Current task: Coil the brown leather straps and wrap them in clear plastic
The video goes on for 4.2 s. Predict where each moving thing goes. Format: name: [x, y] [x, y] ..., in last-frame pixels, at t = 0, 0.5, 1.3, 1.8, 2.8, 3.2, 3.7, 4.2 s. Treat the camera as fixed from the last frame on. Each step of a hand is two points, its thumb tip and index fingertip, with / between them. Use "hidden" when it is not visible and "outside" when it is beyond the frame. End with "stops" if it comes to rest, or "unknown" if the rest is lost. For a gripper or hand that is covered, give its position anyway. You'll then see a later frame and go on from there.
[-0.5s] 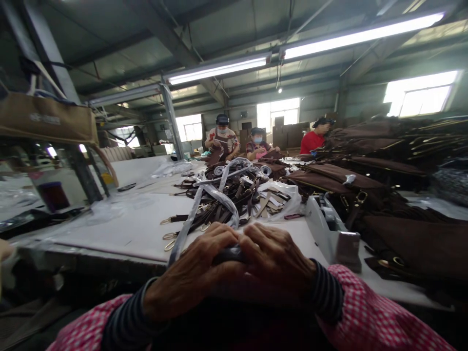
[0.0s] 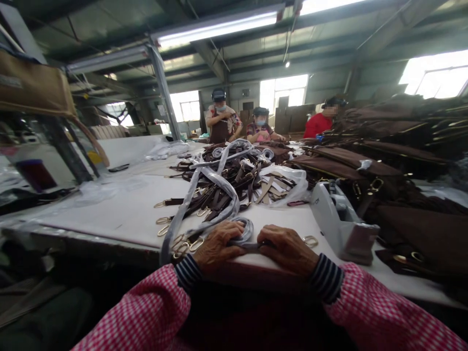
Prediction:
plastic-sleeved brown leather strap: [244, 234] [244, 230] [243, 227] [241, 231] [235, 218] [246, 259] [244, 264] [239, 267]
paper wrapping strip: hidden hidden hidden hidden [285, 226] [277, 323] [261, 310] [250, 302]
left hand: [248, 251]/[245, 246] [247, 250]/[247, 238] [251, 245]/[248, 237] [244, 243]/[243, 241] [241, 215]/[239, 226] [247, 239]/[250, 247] [246, 242]/[248, 256] [243, 247]/[242, 261]
right hand: [263, 246]/[260, 246] [250, 239]/[250, 236] [249, 242]/[250, 238] [256, 219]/[257, 225] [285, 218]/[273, 219] [281, 334]/[268, 331] outside [257, 333]/[240, 337]

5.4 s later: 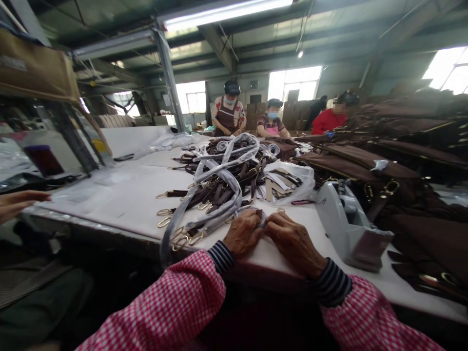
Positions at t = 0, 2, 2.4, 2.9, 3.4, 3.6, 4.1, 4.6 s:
plastic-sleeved brown leather strap: [257, 219] [250, 269] [239, 285] [244, 256] [240, 250] [239, 249] [236, 253] [250, 267]
paper wrapping strip: hidden [252, 264] [247, 267] [256, 261] [247, 254] [246, 254] [242, 256] [260, 269]
piece of clear tape: hidden hidden hidden hidden hidden hidden [389, 251] [330, 295]
right hand: [268, 229]/[267, 236] [264, 271]/[258, 274] [269, 282]/[244, 253] [320, 259]/[307, 231] [373, 220]/[375, 235] [372, 220]/[373, 227] [385, 250]/[385, 258] [337, 303]/[347, 330]

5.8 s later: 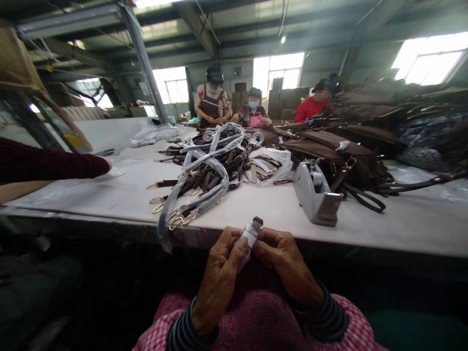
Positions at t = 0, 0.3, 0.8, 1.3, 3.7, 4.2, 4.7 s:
plastic-sleeved brown leather strap: [248, 242] [248, 240] [246, 251] [250, 283] hidden hidden hidden
plastic-sleeved brown leather strap: hidden hidden hidden hidden [242, 210] [184, 243] [227, 250]
left hand: [250, 235]/[253, 241] [254, 246]/[255, 252] [245, 247]/[249, 242] [248, 249]/[251, 251] unknown
right hand: [248, 240]/[247, 248] [246, 241]/[242, 250] [248, 239]/[250, 248] [238, 259]/[230, 244] [268, 221]/[254, 236] unknown

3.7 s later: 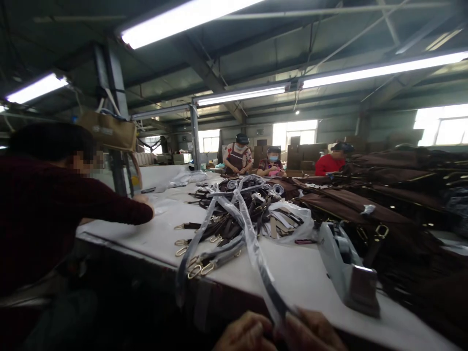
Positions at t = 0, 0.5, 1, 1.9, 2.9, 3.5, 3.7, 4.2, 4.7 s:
plastic-sleeved brown leather strap: [262, 268] [211, 293] [245, 314] outside outside outside outside outside outside

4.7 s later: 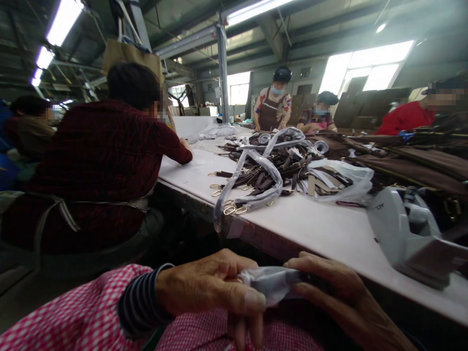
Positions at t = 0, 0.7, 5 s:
plastic-sleeved brown leather strap: [269, 283] [263, 295] [261, 251]
left hand: [274, 306]/[271, 315] [258, 294]/[244, 303] [267, 260]/[266, 263]
right hand: [294, 286]/[284, 269] [285, 301]/[282, 300] unknown

